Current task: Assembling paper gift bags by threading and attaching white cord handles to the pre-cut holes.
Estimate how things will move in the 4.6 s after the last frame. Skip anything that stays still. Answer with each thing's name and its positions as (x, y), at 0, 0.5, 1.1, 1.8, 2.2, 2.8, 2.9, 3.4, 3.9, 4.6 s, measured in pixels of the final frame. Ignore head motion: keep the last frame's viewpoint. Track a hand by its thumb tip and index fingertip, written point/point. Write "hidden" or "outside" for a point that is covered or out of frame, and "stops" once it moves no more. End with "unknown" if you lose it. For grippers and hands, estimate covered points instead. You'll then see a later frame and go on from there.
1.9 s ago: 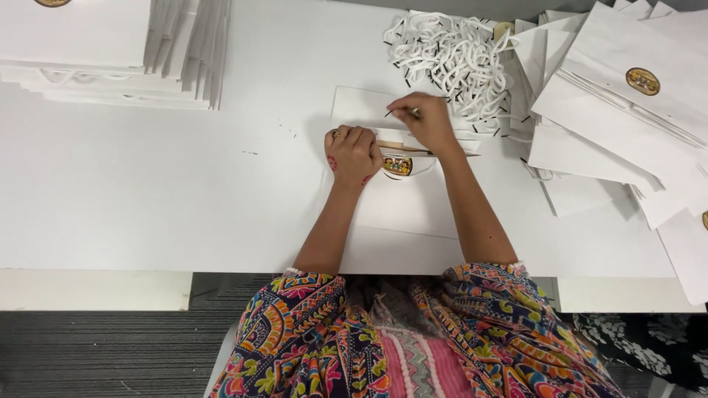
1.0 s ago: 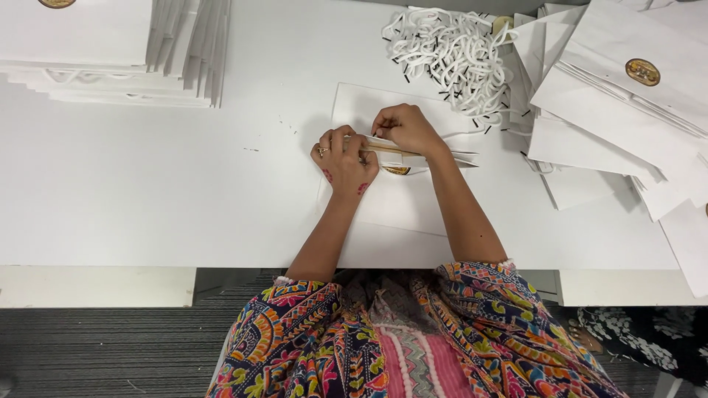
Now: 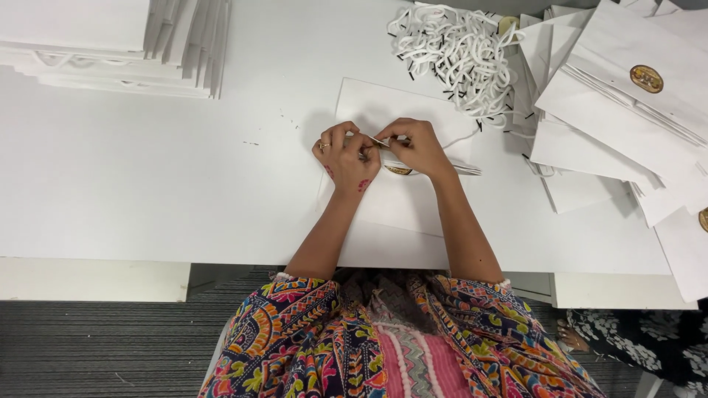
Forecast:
white cord handle with black tips: (438, 146) (440, 148) (443, 146) (443, 146) (444, 144) (428, 98) (433, 89) (436, 99) (436, 105) (428, 109)
left hand: (365, 147)/(369, 148) (367, 147)/(370, 147) (373, 147)/(372, 143) (377, 148)/(375, 147) (374, 157)/(379, 120) (395, 164)/(419, 143) (396, 165)/(417, 149) (414, 162)/(409, 161) (429, 180)/(431, 168) (433, 176)/(432, 168)
right hand: (393, 142)/(380, 137) (387, 148)/(385, 141) (394, 141)/(386, 134) (392, 137)/(386, 131) (390, 141)/(386, 133) (439, 87)/(428, 96) (449, 86)/(433, 83) (451, 104)/(440, 100) (438, 130)/(442, 108) (444, 128)/(441, 127)

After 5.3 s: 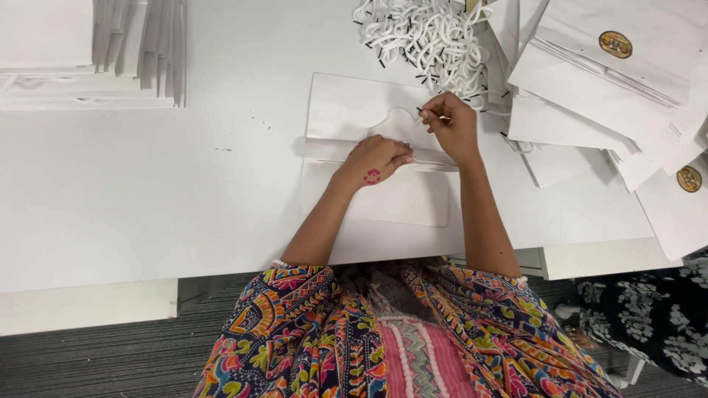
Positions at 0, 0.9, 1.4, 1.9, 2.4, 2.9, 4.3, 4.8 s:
white cord handle with black tips: (396, 108) (403, 120) (404, 120) (402, 119) (400, 120) (398, 120) (405, 128) (408, 134)
left hand: (413, 158)/(409, 157) (412, 157)/(398, 161) (411, 155)/(401, 156) (393, 154)/(403, 153) (390, 155)/(412, 148) (400, 145)/(398, 148) (398, 142)/(405, 144) (390, 141)/(403, 127)
right hand: (422, 112)/(427, 110) (427, 149)/(417, 145) (425, 147)/(418, 143) (416, 156)/(419, 152) (418, 152)/(423, 154) (421, 144)/(423, 135) (421, 144)/(415, 138) (417, 136)/(414, 135)

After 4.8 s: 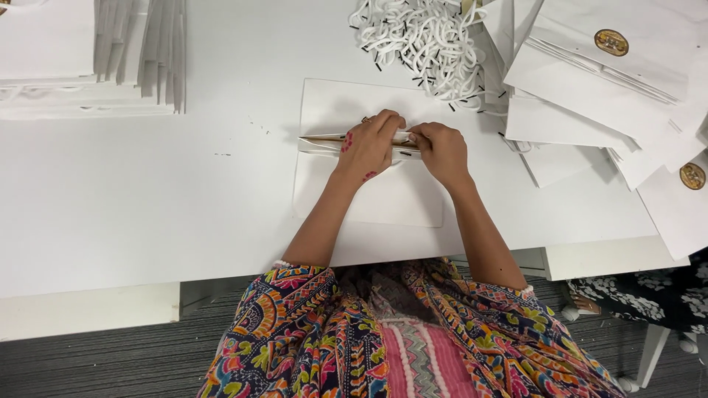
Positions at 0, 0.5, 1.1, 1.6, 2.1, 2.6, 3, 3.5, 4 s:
white paper gift bag with round logo: (372, 181) (367, 181) (367, 183) (365, 179) (360, 166) (362, 163) (362, 164) (367, 168) (361, 166)
white cord handle with black tips: (405, 133) (406, 134) (406, 131) (412, 118) (384, 136) (388, 122) (395, 120) (429, 65) (383, 87)
left hand: (387, 140)/(399, 126) (398, 162)/(402, 110) (380, 143)/(405, 103) (395, 155)/(406, 108) (367, 132)/(359, 98) (351, 116)/(348, 110) (349, 112)/(347, 98) (376, 141)/(357, 103) (341, 113)/(291, 98)
right hand: (414, 135)/(411, 133) (411, 134)/(406, 131) (408, 125)/(403, 129) (416, 98)/(411, 113) (379, 150)/(384, 142) (392, 130)/(388, 130) (385, 143)/(383, 126) (445, 66)/(443, 44) (409, 125)/(447, 101)

